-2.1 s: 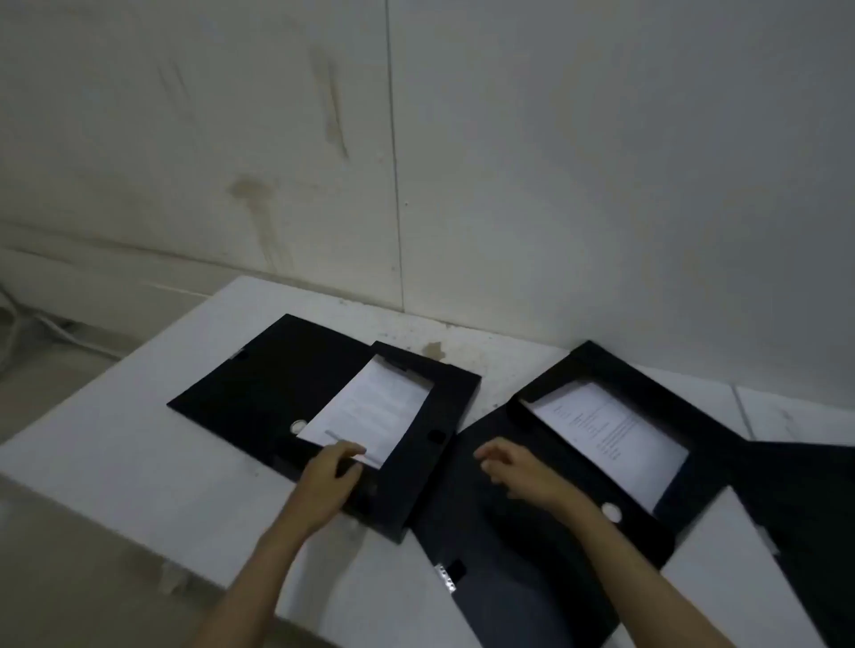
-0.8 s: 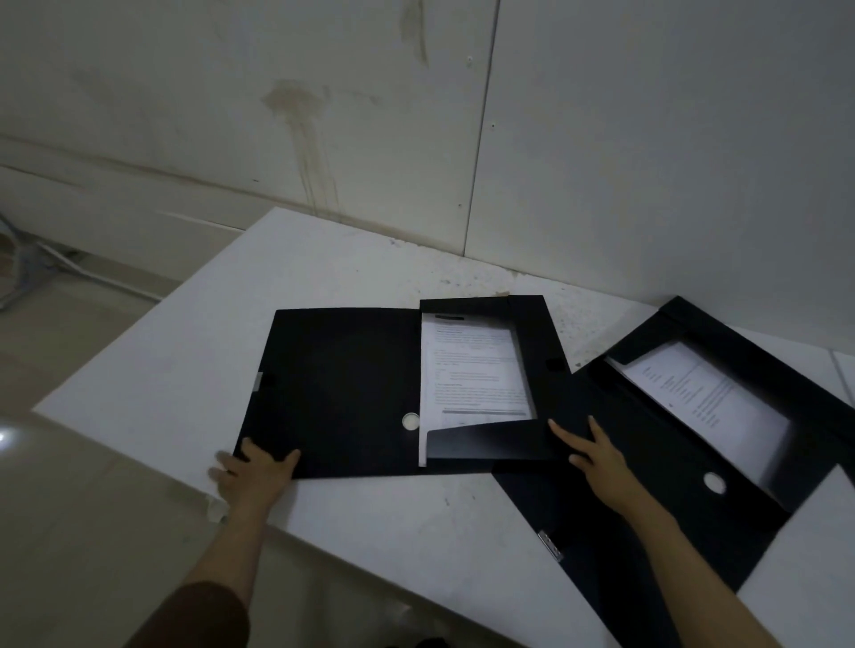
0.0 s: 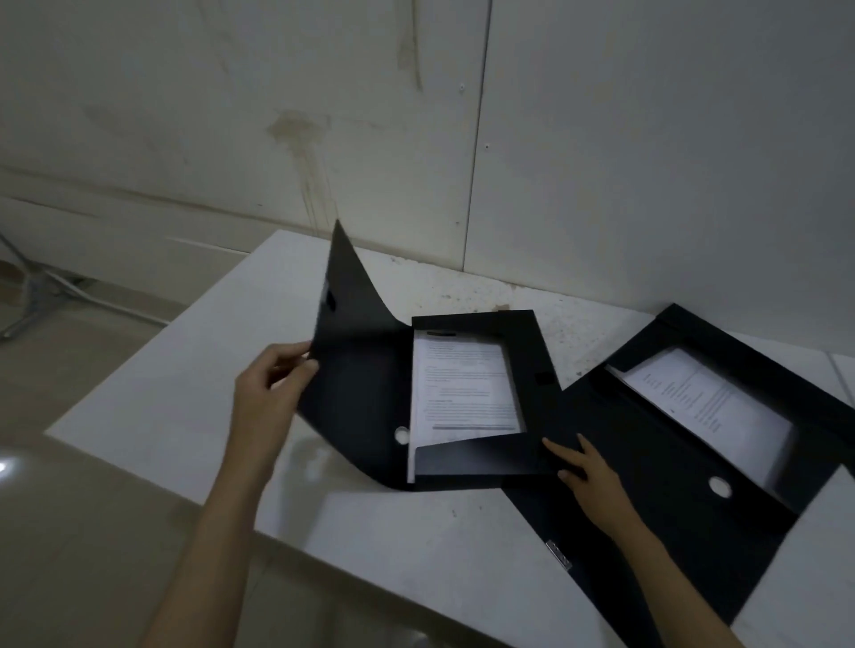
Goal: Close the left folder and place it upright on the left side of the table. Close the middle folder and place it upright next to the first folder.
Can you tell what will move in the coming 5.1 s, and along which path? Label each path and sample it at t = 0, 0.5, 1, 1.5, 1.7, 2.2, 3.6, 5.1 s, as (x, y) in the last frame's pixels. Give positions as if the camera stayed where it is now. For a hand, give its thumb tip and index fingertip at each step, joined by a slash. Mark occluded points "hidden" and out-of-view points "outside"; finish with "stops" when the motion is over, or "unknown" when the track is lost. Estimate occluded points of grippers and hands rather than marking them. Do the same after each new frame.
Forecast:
black box folder with white label: (434, 394) (426, 409) (430, 409) (434, 407) (419, 400) (292, 231) (257, 170) (274, 196)
black box folder with white label: (675, 461) (675, 461) (675, 461) (675, 461) (675, 461) (675, 461) hidden (650, 471)
left hand: (319, 361)/(326, 344) (433, 475)/(437, 440) (427, 482)/(436, 443) (383, 419)/(347, 402) (375, 391)/(351, 403) (235, 237)/(226, 233) (266, 214)/(232, 200) (515, 467)/(501, 430)
right hand: (560, 479)/(541, 442) (503, 470)/(500, 433) (485, 444)/(490, 399) (486, 451)/(491, 403) (481, 435)/(472, 383) (353, 250)/(370, 194) (257, 183)/(226, 118) (679, 571)/(704, 539)

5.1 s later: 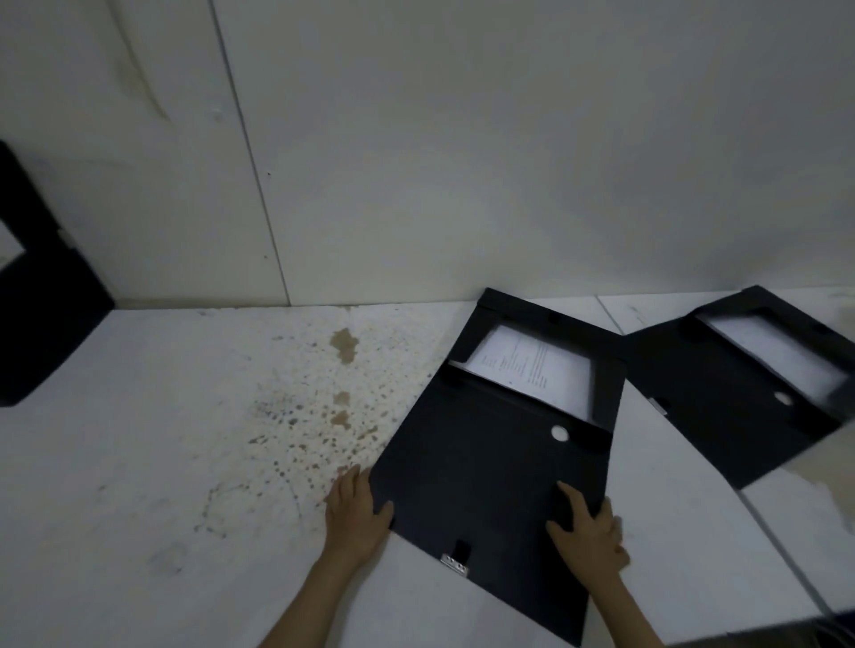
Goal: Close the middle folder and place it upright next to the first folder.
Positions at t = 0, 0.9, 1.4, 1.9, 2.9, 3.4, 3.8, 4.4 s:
black box folder with white label: (508, 441) (389, 426) (398, 434) (407, 439) (396, 446) (208, 415) (86, 342) (11, 365)
left hand: (390, 495)/(368, 462) (192, 457)/(186, 442) (347, 455)/(330, 410) (406, 566)/(380, 484) (349, 494)/(313, 481) (137, 458)/(124, 457) (54, 425)/(27, 405) (54, 407)/outside
right hand: (548, 523)/(558, 484) (408, 518)/(391, 489) (433, 528)/(410, 478) (467, 476)/(485, 438) (453, 512)/(478, 464) (330, 487)/(352, 431) (255, 394)/(272, 358) (157, 408)/(215, 323)

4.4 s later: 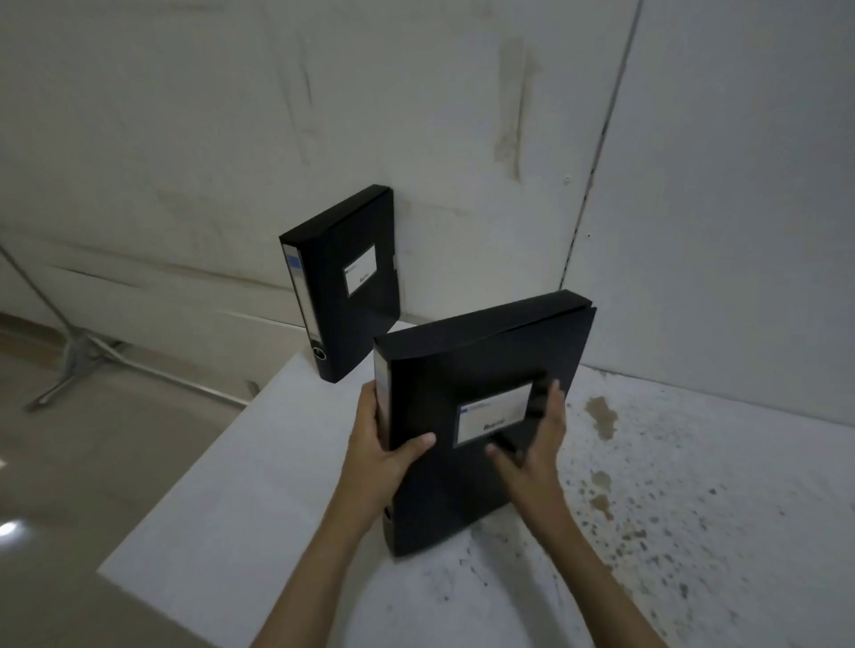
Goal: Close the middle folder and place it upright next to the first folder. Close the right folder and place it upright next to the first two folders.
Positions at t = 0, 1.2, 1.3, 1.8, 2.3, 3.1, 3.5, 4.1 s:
black box folder with white label: (474, 414) (376, 296) (378, 293) (375, 291) (388, 292) (440, 326) stops
left hand: (439, 434)/(400, 383) (349, 290)/(299, 264) (350, 286)/(300, 263) (359, 294)/(304, 274) (376, 310)/(333, 290) (739, 549)/(720, 530) outside outside
right hand: (490, 453)/(551, 387) (361, 326)/(373, 274) (357, 320)/(372, 271) (358, 316)/(373, 274) (382, 323)/(387, 291) outside/(853, 543) outside outside

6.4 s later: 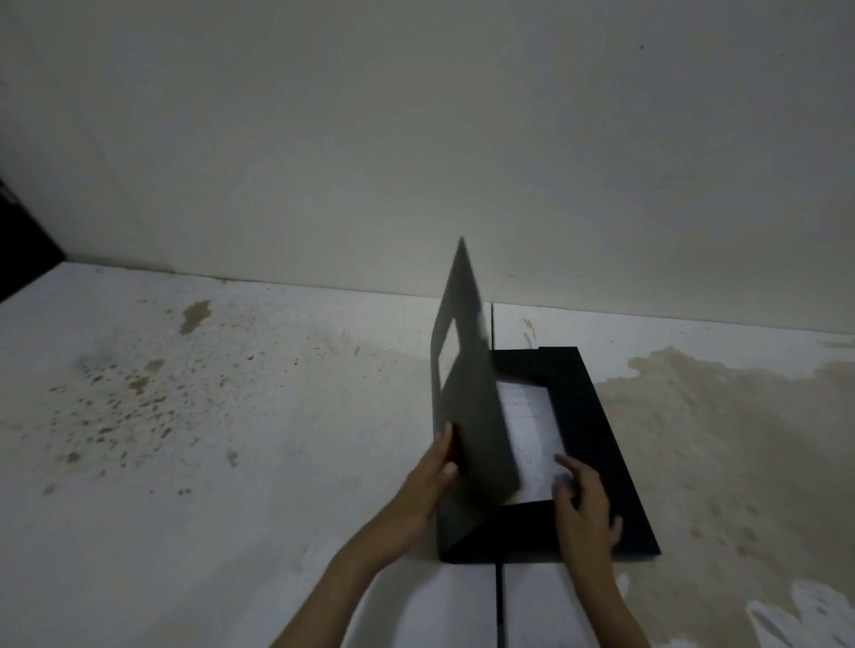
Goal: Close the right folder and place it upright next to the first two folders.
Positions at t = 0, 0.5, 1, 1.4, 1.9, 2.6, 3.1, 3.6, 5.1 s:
black box folder with white label: hidden (550, 441) (518, 443) (478, 443) (471, 445) (471, 443) (464, 451) (336, 405) outside

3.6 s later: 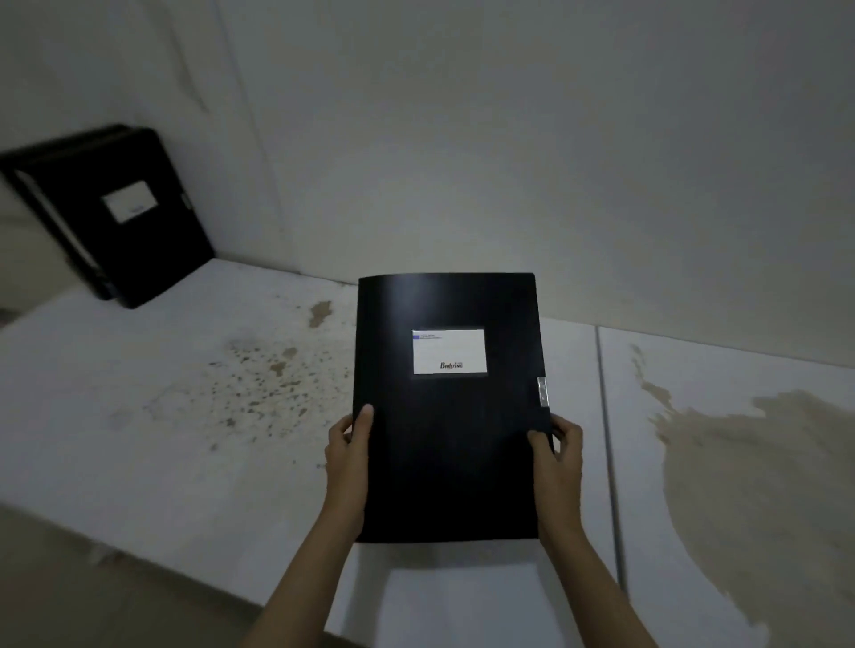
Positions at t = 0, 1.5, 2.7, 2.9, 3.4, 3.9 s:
black box folder with white label: (47, 187) (47, 187) (49, 177) (45, 174) (39, 176) (24, 171)
black box folder with white label: (450, 408) (91, 269) (66, 184) (68, 181) (68, 183) (56, 186)
left hand: (373, 400)/(366, 411) (25, 246)/(8, 254) (15, 164)/(23, 171) (3, 161)/(24, 170) outside/(29, 173) outside
right hand: (532, 433)/(542, 415) (167, 263)/(194, 224) (35, 195)/(45, 163) (37, 189)/(46, 159) (39, 194)/(54, 147) (57, 181)/(77, 139)

